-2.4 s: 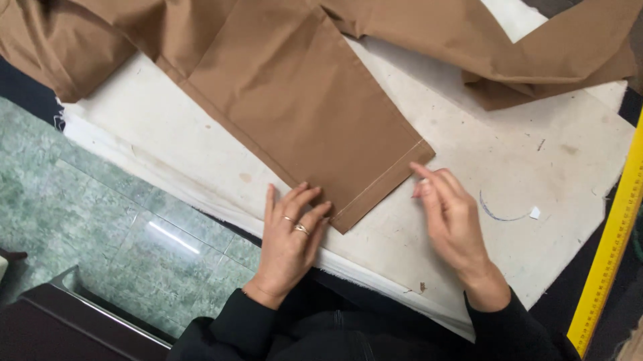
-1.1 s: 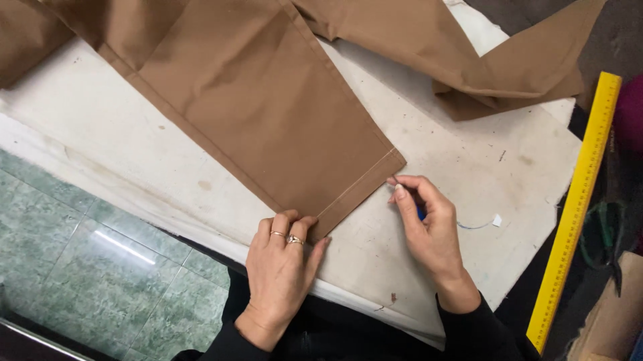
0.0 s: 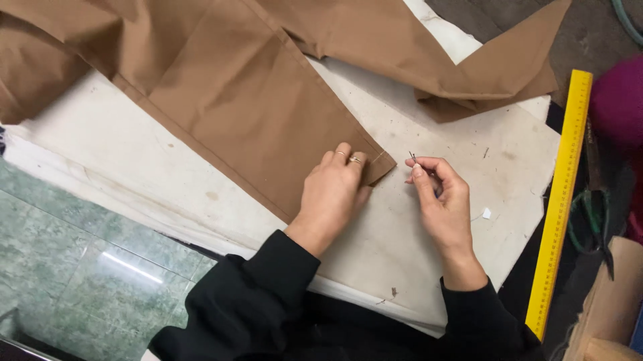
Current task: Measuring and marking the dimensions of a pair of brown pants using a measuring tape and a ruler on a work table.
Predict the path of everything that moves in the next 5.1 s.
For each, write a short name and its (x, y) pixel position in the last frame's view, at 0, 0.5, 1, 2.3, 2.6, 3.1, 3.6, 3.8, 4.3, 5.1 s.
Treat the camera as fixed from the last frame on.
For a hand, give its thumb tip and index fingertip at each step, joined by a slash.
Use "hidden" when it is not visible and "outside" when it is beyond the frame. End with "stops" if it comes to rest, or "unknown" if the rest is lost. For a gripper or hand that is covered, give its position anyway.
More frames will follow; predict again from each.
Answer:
brown pants: (231, 80) (207, 35) outside outside outside outside outside outside outside outside
blue seam ripper: (426, 173) (380, 172) (276, 97) (376, 141) (331, 141) (306, 156) (308, 156) (304, 150) (300, 153) (307, 160)
left hand: (363, 194)/(360, 165) (303, 157)/(309, 149) (170, 131)/(181, 139) (242, 102)/(268, 101) (253, 98)/(282, 98) (247, 93)/(281, 93) (247, 92)/(279, 86) (252, 94)/(279, 91) (268, 107)/(278, 96) (276, 117)/(280, 108)
right hand: (419, 169)/(410, 161) (350, 166)/(359, 145) (250, 74)/(233, 50) (353, 153)/(365, 105) (315, 134)/(316, 93) (295, 141)/(302, 98) (300, 143)/(301, 103) (295, 128)/(296, 96) (285, 129)/(289, 96) (295, 129)/(301, 106)

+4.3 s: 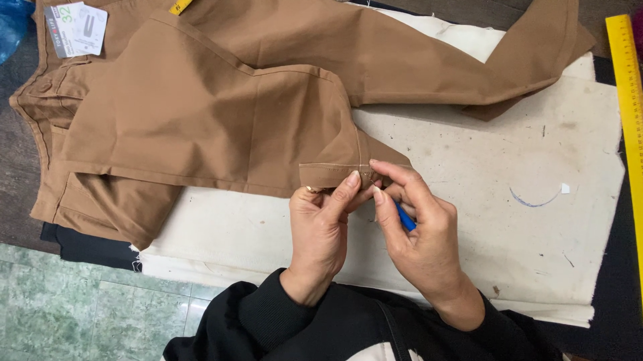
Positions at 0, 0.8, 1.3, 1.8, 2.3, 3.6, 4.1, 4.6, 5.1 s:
blue seam ripper: (400, 211) (407, 213) (400, 196) (406, 191) hidden (407, 210) stops
left hand: (357, 179)/(360, 166) (367, 185)/(366, 175) (377, 186)/(368, 165) (383, 186)/(374, 167) (355, 180)/(353, 197) (353, 175)/(367, 174) (355, 175)/(369, 171) (356, 177)/(369, 171) (359, 177)/(371, 167)
right hand: (379, 193)/(373, 166) (388, 191)/(383, 168) (401, 169)/(385, 159) (409, 167)/(391, 154) (437, 149)/(418, 141) (384, 184)/(379, 159) stops

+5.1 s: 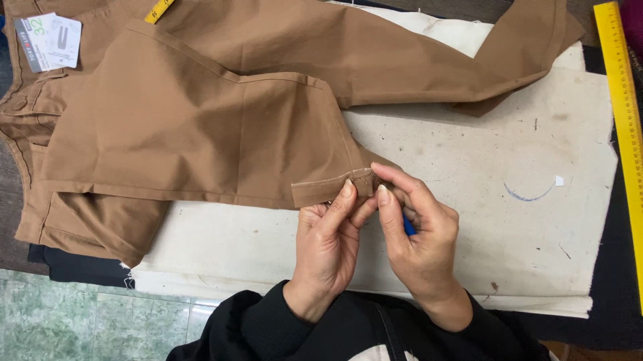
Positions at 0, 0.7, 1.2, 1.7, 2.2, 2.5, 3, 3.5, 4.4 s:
blue seam ripper: (405, 221) (411, 229) (412, 226) (411, 225) (403, 195) (507, 150) (428, 230) (426, 228) (423, 226)
left hand: (352, 186)/(363, 175) (350, 187)/(362, 178) (352, 190)/(363, 175) (356, 190)/(364, 173) (368, 194)/(376, 172) (351, 198)/(344, 172) (347, 187)/(370, 185) (353, 192)/(375, 180) (353, 193)/(374, 179)
right hand: (382, 193)/(374, 169) (386, 202)/(380, 171) (389, 197)/(381, 171) (391, 196)/(385, 171) (407, 175)/(388, 169) (522, 129)/(496, 123) (401, 199)/(393, 172) (399, 198)/(393, 169) (397, 196)/(388, 170)

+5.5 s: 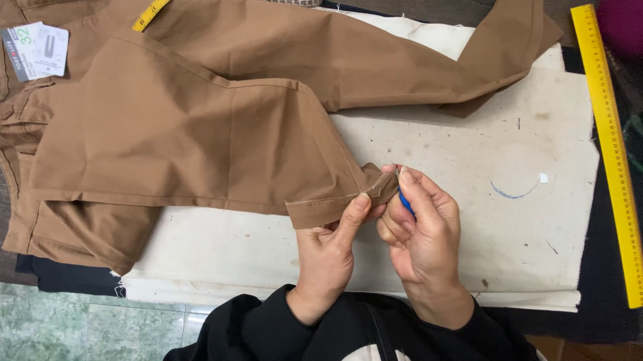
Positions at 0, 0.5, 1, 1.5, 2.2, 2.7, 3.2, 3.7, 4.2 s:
blue seam ripper: (405, 199) (408, 212) (412, 228) (411, 228) (460, 174) (454, 185) (461, 185) (400, 226) (398, 225)
left hand: (365, 199)/(369, 184) (350, 192)/(358, 182) (348, 191)/(343, 176) (350, 194)/(349, 186) (351, 195)/(347, 176) (343, 191)/(348, 179) (317, 186)/(330, 170) (328, 191)/(326, 175) (337, 193)/(332, 180)
right hand: (406, 174)/(382, 172) (407, 190)/(388, 172) (381, 204)/(373, 179) (383, 203)/(373, 180) (467, 153)/(442, 153) (428, 169)/(431, 169) (445, 158)/(440, 149) (373, 202)/(363, 175) (369, 203)/(362, 175)

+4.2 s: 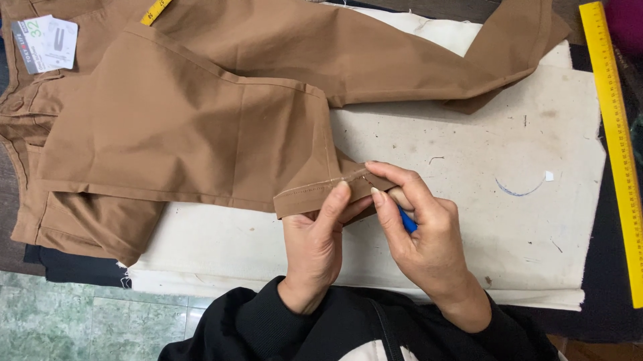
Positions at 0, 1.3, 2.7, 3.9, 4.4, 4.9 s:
blue seam ripper: (405, 218) (421, 218) hidden hidden (429, 219) (431, 219)
left hand: (344, 186)/(340, 174) (359, 193)/(355, 184) (361, 197)/(362, 190) (352, 193)/(353, 180) (355, 194)/(356, 178) (356, 193)/(364, 182)
right hand: (376, 196)/(369, 168) (394, 186)/(381, 172) (409, 184)/(390, 174) (424, 174)/(413, 167) (393, 194)/(383, 173) (396, 193)/(385, 175)

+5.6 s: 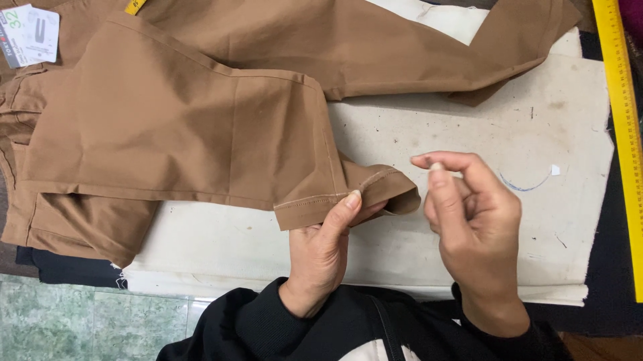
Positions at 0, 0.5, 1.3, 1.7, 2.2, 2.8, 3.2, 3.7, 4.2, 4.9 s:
blue seam ripper: (437, 222) (438, 222) (440, 222) (441, 222) (443, 221) (443, 220) (442, 220) (409, 171) (424, 189) (448, 216)
left hand: (354, 196)/(351, 185) (356, 196)/(364, 185) (358, 197)/(366, 186) (358, 198)/(358, 186) (357, 196)/(364, 185) (359, 200)/(354, 180) (355, 199)/(352, 174) (361, 199)/(368, 184) (361, 201)/(363, 180) (357, 200)/(360, 178)
right hand: (434, 170)/(417, 166) (400, 196)/(391, 174) (402, 196)/(393, 174) (435, 172)/(423, 178) (405, 193)/(393, 173) (418, 174)/(409, 171) (403, 193)/(393, 172) (417, 173)/(408, 172) (419, 179)/(404, 171) (411, 183)/(398, 170)

